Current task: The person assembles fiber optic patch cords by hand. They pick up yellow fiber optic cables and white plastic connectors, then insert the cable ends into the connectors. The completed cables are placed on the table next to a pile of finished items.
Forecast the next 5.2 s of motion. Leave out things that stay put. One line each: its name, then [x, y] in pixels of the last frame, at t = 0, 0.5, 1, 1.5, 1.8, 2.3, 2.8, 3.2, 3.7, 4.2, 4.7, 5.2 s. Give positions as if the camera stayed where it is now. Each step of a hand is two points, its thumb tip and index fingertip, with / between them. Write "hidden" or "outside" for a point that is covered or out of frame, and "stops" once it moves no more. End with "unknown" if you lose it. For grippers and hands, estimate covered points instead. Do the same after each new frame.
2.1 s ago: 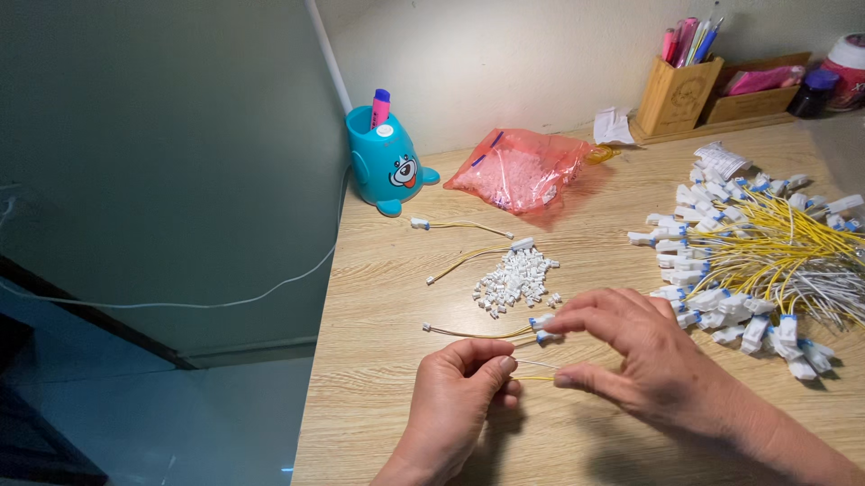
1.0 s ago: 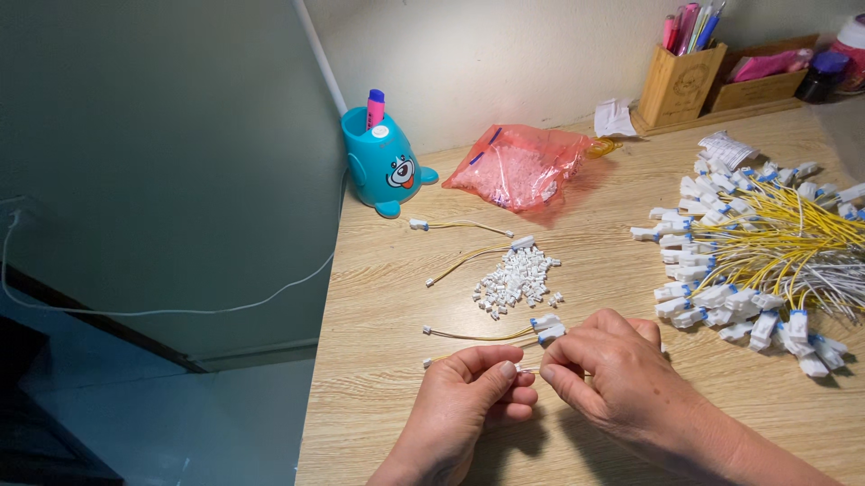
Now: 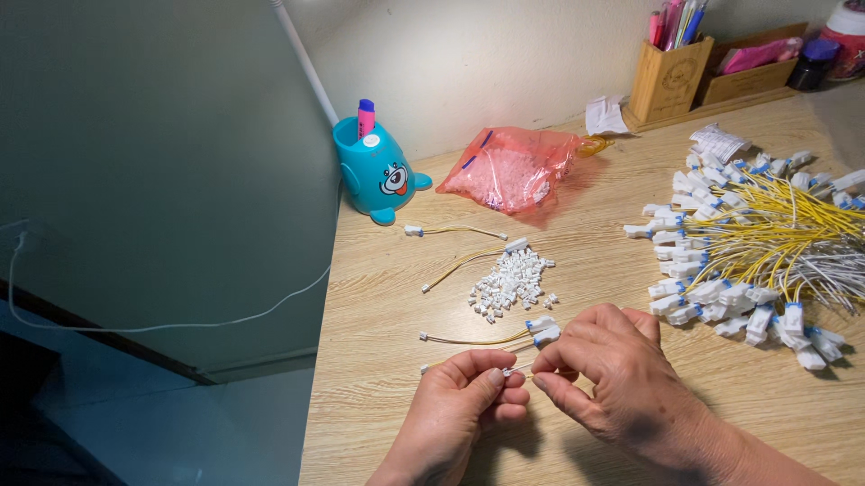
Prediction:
yellow and white cable with plug: [527, 374] [526, 376] [527, 374] [527, 376] [528, 376] [529, 379] [528, 382] [526, 384] [526, 387] [549, 363] [533, 356] [534, 348]
left hand: [505, 371]/[513, 362] [511, 370]/[506, 353] [510, 370]/[507, 354] [514, 378]/[507, 356] [517, 379]/[508, 358] [519, 380]/[505, 356] [516, 382]/[500, 354] [515, 384]/[499, 360] [520, 386]/[501, 365] [482, 373]/[467, 349] [463, 364]/[457, 349] [462, 366]/[458, 344]
right hand: [535, 379]/[542, 379] [534, 381]/[538, 380] [534, 379]/[540, 379] [534, 376]/[536, 378] [535, 375]/[540, 378] [535, 378]/[540, 380] [534, 382]/[536, 384] [534, 376]/[538, 382] [533, 386]/[535, 391] [589, 359]/[568, 320] [588, 345]/[595, 368] [604, 333]/[581, 329]

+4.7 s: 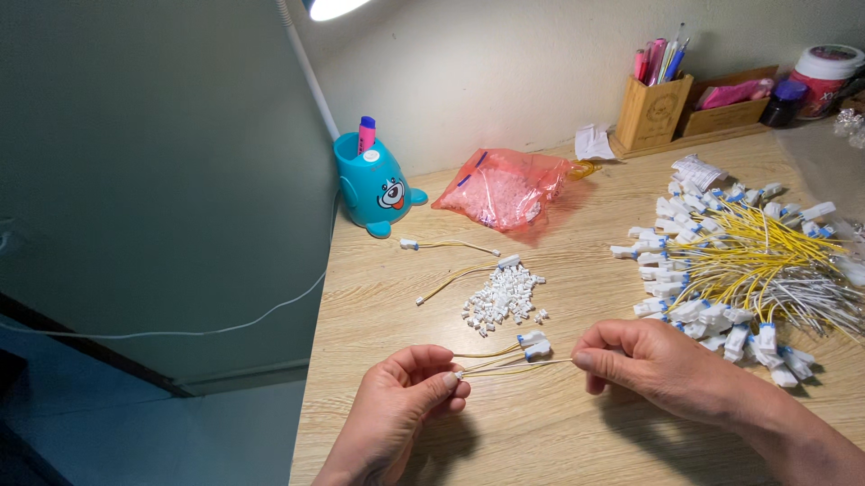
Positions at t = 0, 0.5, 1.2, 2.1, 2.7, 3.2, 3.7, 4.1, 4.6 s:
yellow and white cable with plug: [524, 369] [525, 362] [523, 362] [527, 352] [530, 352] [522, 362] stops
left hand: [456, 375]/[450, 360] [456, 378]/[452, 355] [462, 358]/[471, 365] [463, 373]/[460, 352] [461, 371]/[454, 351] [456, 372]/[442, 355] stops
right hand: [577, 359]/[584, 381] [592, 348]/[570, 344] [596, 348]/[575, 341] [597, 346]/[577, 341] [600, 343]/[578, 339] [588, 345]/[574, 357] [590, 346]/[574, 357] [591, 342]/[587, 350] [596, 340]/[578, 348]

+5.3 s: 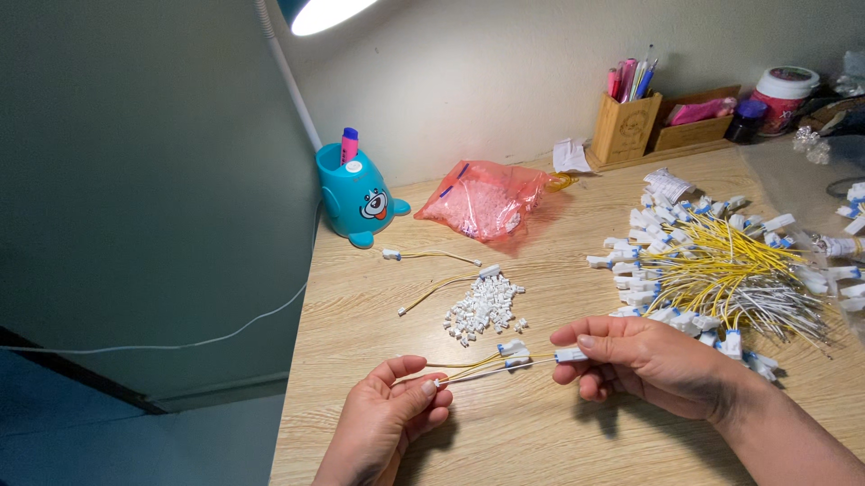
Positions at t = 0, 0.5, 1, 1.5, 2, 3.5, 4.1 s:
yellow and white cable with plug: [506, 369] [496, 367] [500, 370] [500, 368] [500, 369] [441, 404] [459, 415]
left hand: [436, 382]/[424, 365] [428, 367]/[439, 365] [443, 379]/[440, 370] [441, 378]/[429, 367] [439, 379]/[426, 367] [384, 399]/[373, 374] [398, 392]/[382, 379]
right hand: [579, 344]/[558, 345] [578, 347]/[563, 340] [572, 327]/[569, 344] [577, 327]/[577, 345] [575, 330]/[574, 348] [514, 373]/[538, 390] [637, 317]/[631, 310]

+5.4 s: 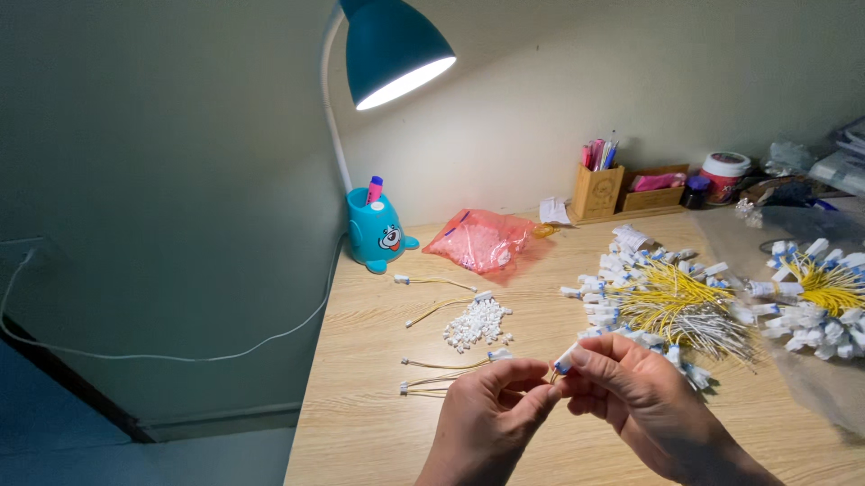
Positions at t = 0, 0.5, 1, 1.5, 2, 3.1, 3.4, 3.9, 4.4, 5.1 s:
yellow and white cable with plug: [553, 377] [519, 406] [515, 411] [506, 420] [512, 424] [493, 420] [497, 416] [500, 416] [513, 416] [486, 431]
left hand: [561, 390]/[560, 376] [520, 399]/[519, 409] [505, 414]/[490, 429] [463, 424]/[462, 441] [461, 427]/[464, 441] [458, 423]/[459, 436] [460, 420]/[460, 437] [459, 414]/[460, 431] [464, 421]/[469, 431] [468, 411]/[473, 409]
right hand: [577, 357]/[573, 355] [553, 375]/[548, 377] [561, 378]/[551, 394] [569, 396]/[564, 400] [563, 407]/[566, 421] [506, 407]/[508, 402] [520, 417]/[516, 410] [527, 411]/[525, 409] [547, 343]/[537, 336] [474, 410]/[480, 426]

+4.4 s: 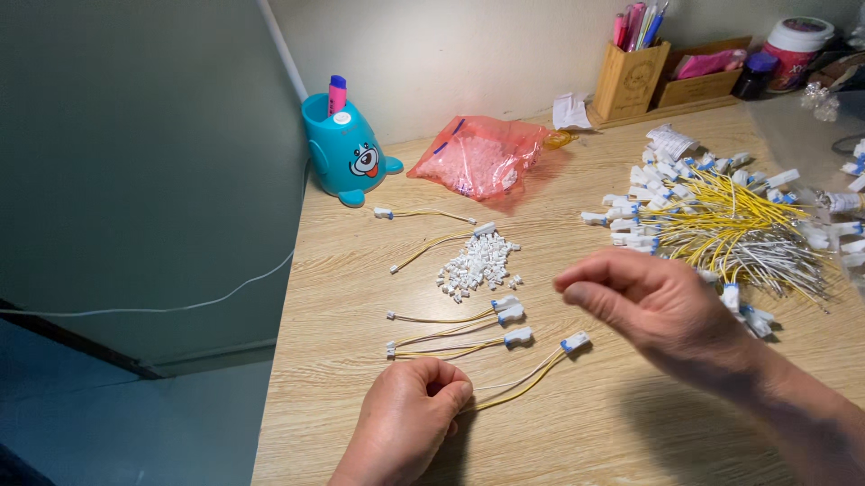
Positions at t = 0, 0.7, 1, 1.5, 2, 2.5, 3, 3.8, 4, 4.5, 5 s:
yellow and white cable with plug: [524, 385] [492, 402] [499, 408] [588, 355] [589, 353] [507, 405] [515, 404] [524, 376] [524, 399] [524, 402] [525, 408]
small white plastic connector: hidden hidden hidden hidden hidden [452, 321] [469, 367] [485, 374] [478, 370] stops
left hand: [464, 392]/[471, 405] [468, 380]/[474, 378] [439, 341]/[439, 339] [515, 286]/[513, 264] [511, 285]/[511, 284] [454, 318]/[443, 322] [469, 370]/[467, 361] [482, 367]/[479, 379] [475, 367]/[481, 363] [473, 367]/[467, 353] [470, 368]/[467, 353]
right hand: [571, 298]/[556, 287] [476, 377]/[483, 394] [489, 385]/[500, 396] [494, 391]/[500, 391] [489, 390]/[500, 394] [495, 375]/[499, 382] [497, 368]/[498, 383] [491, 382]/[492, 383] [493, 369]/[493, 380] [495, 369]/[498, 385] [496, 369]/[505, 387]

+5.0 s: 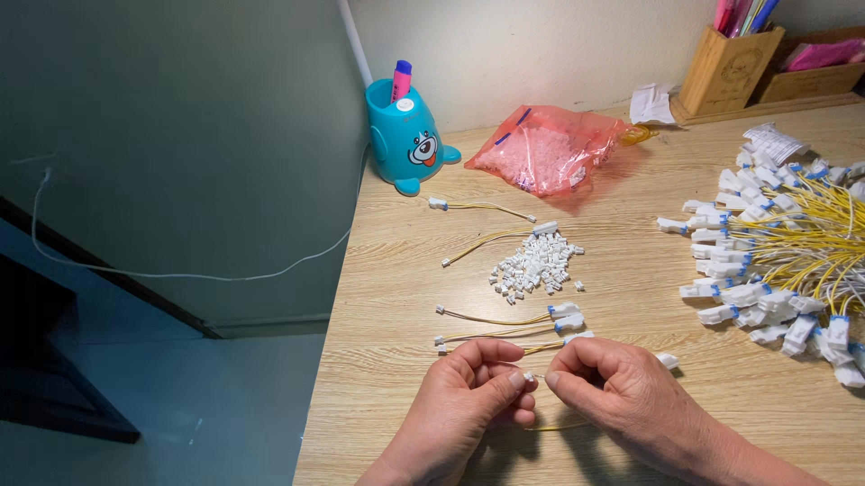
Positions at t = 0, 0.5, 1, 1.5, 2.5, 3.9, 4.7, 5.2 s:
yellow and white cable with plug: [578, 421] [588, 387] [590, 391] [589, 393] [604, 412] [540, 416] [540, 404] [558, 376]
small white plastic connector: [528, 377] [531, 380] [535, 388] [540, 389] [526, 396] [523, 390] [531, 388] [527, 379]
left hand: [523, 374]/[521, 357] [527, 378]/[531, 372] [534, 386]/[540, 381] [541, 389]/[530, 373] [518, 376]/[512, 364] [510, 392]/[515, 380] [523, 392]/[524, 398] [529, 374]/[521, 390]
right hand: [550, 377]/[558, 397] [552, 383]/[559, 396] [554, 385]/[567, 402] [552, 388]/[562, 405] [671, 305]/[654, 294] [544, 419]/[551, 418] [551, 418]/[563, 418] [557, 400]/[557, 393]

